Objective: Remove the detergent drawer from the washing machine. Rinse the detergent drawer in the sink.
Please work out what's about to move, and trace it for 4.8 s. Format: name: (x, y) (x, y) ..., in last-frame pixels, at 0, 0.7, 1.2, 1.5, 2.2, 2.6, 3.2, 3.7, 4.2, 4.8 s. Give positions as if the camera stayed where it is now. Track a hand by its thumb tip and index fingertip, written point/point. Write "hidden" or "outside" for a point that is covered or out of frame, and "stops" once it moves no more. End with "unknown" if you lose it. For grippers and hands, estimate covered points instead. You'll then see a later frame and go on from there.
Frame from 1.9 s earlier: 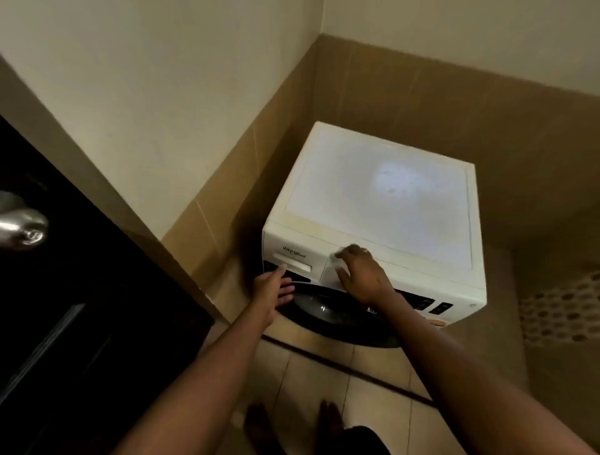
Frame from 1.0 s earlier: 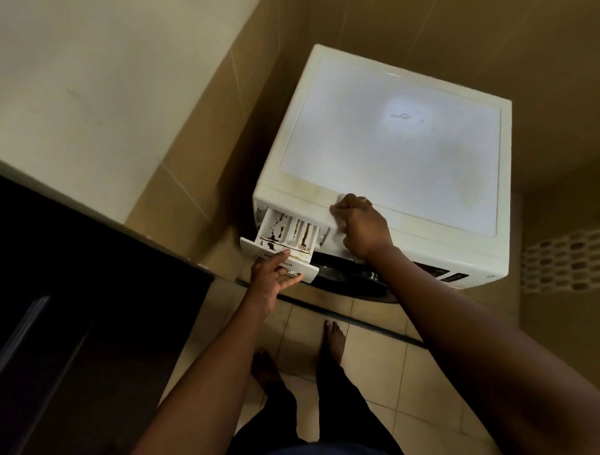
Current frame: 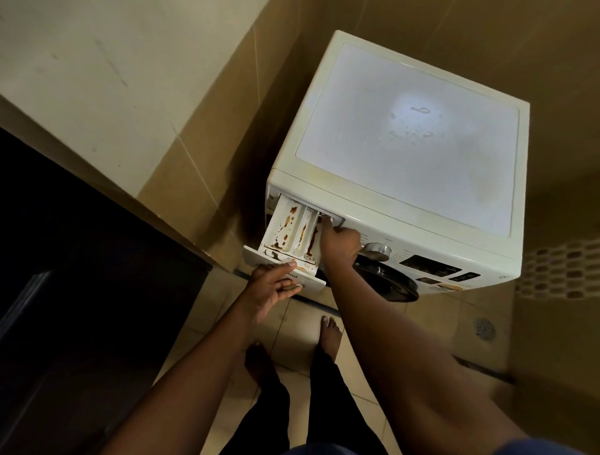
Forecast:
white detergent drawer: (293, 235) (291, 244) (267, 281) (307, 281) outside outside outside outside outside outside
left hand: (296, 267)/(294, 264) (287, 284)/(285, 279) (233, 324)/(241, 310) (260, 299)/(267, 289) outside/(589, 409) outside outside outside outside outside
right hand: (328, 216)/(324, 238) (319, 223)/(321, 246) (314, 257)/(314, 263) (387, 275)/(363, 284) outside outside outside outside outside outside

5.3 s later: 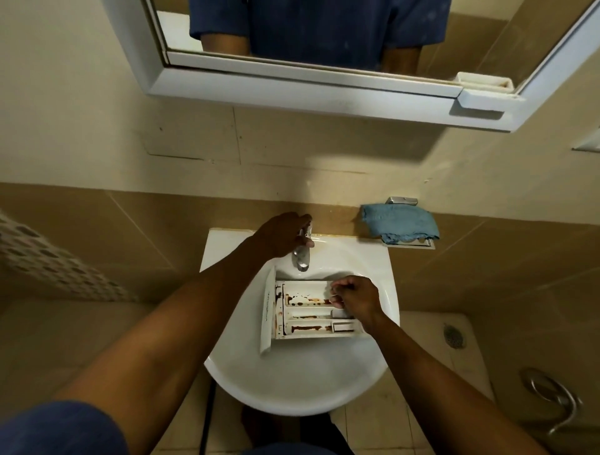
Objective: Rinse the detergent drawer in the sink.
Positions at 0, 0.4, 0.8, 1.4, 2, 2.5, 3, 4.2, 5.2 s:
left hand: (312, 241)/(308, 219) (314, 241)/(307, 222) (315, 240)/(307, 222) (317, 239)/(306, 222) (301, 238)/(289, 216) (245, 296)/(241, 285) (275, 316)/(265, 294) (277, 322)/(257, 293) (277, 322)/(257, 293)
right hand: (337, 287)/(333, 287) (334, 283)/(330, 283) (332, 283)/(329, 282) (339, 286)/(334, 283) (329, 277)/(324, 279) (302, 263)/(296, 265) (298, 284)/(291, 286) (288, 332)/(277, 303) (289, 337)/(276, 308)

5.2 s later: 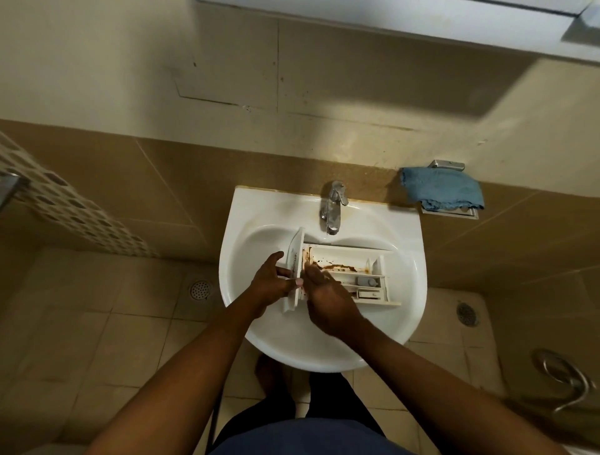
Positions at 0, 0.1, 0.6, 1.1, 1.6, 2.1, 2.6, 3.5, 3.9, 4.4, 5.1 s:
right hand: (315, 298)/(304, 270) (319, 321)/(303, 295) (328, 235)/(328, 229) (325, 242)/(321, 236) (326, 283)/(307, 272) (318, 300)/(307, 297) (328, 294)/(315, 292) (316, 289)/(306, 277) (331, 236)/(326, 232) (330, 232)/(318, 227) (321, 258)/(307, 252)

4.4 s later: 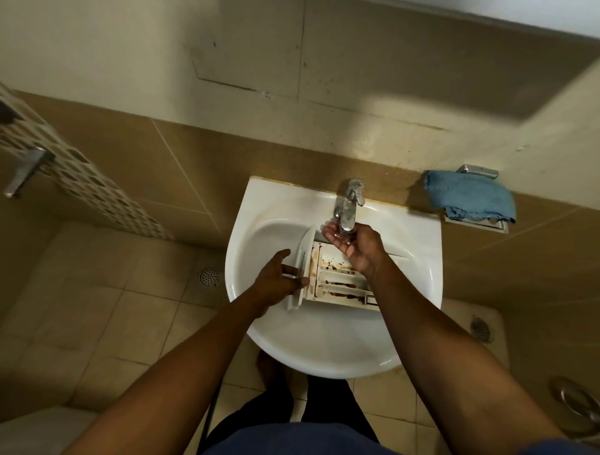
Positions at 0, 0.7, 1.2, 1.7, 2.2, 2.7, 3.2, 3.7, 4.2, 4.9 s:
right hand: (343, 232)/(331, 226) (331, 258)/(317, 251) (328, 272)/(316, 262) (329, 281)/(321, 279) (317, 284)/(311, 266) (328, 294)/(321, 267) (316, 316)/(307, 286) (349, 241)/(342, 234) (349, 235)/(332, 227) (329, 256)/(319, 253)

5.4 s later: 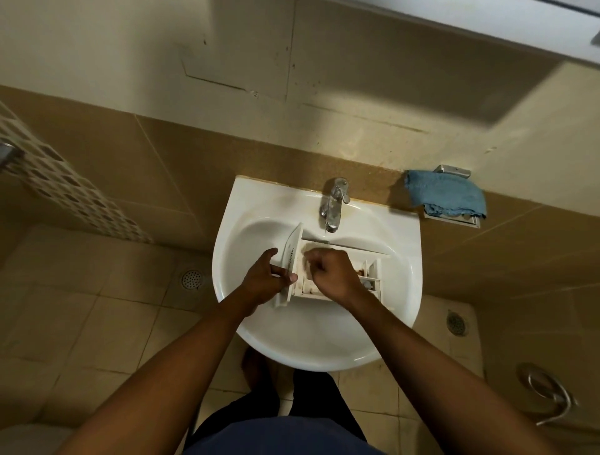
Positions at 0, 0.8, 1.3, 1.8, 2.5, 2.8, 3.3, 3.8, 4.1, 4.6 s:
right hand: (317, 266)/(305, 260) (315, 284)/(308, 283) (320, 286)/(310, 280) (314, 291)/(304, 279) (325, 323)/(310, 302) (318, 326)/(302, 302) (331, 232)/(323, 226) (332, 228)/(317, 223) (335, 238)/(321, 230) (318, 319)/(298, 304)

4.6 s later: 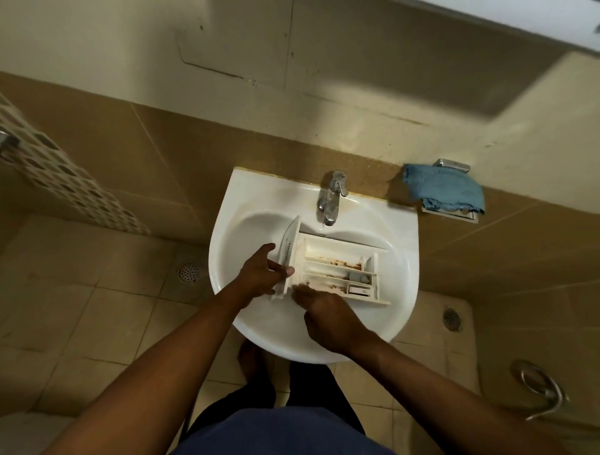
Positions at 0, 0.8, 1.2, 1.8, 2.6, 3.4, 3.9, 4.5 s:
right hand: (314, 312)/(294, 297) (313, 313)/(300, 282) (311, 322)/(299, 297) (313, 317)/(306, 286) (308, 309)/(299, 286) (332, 222)/(319, 214) (336, 225)/(323, 214) (313, 251)/(303, 245)

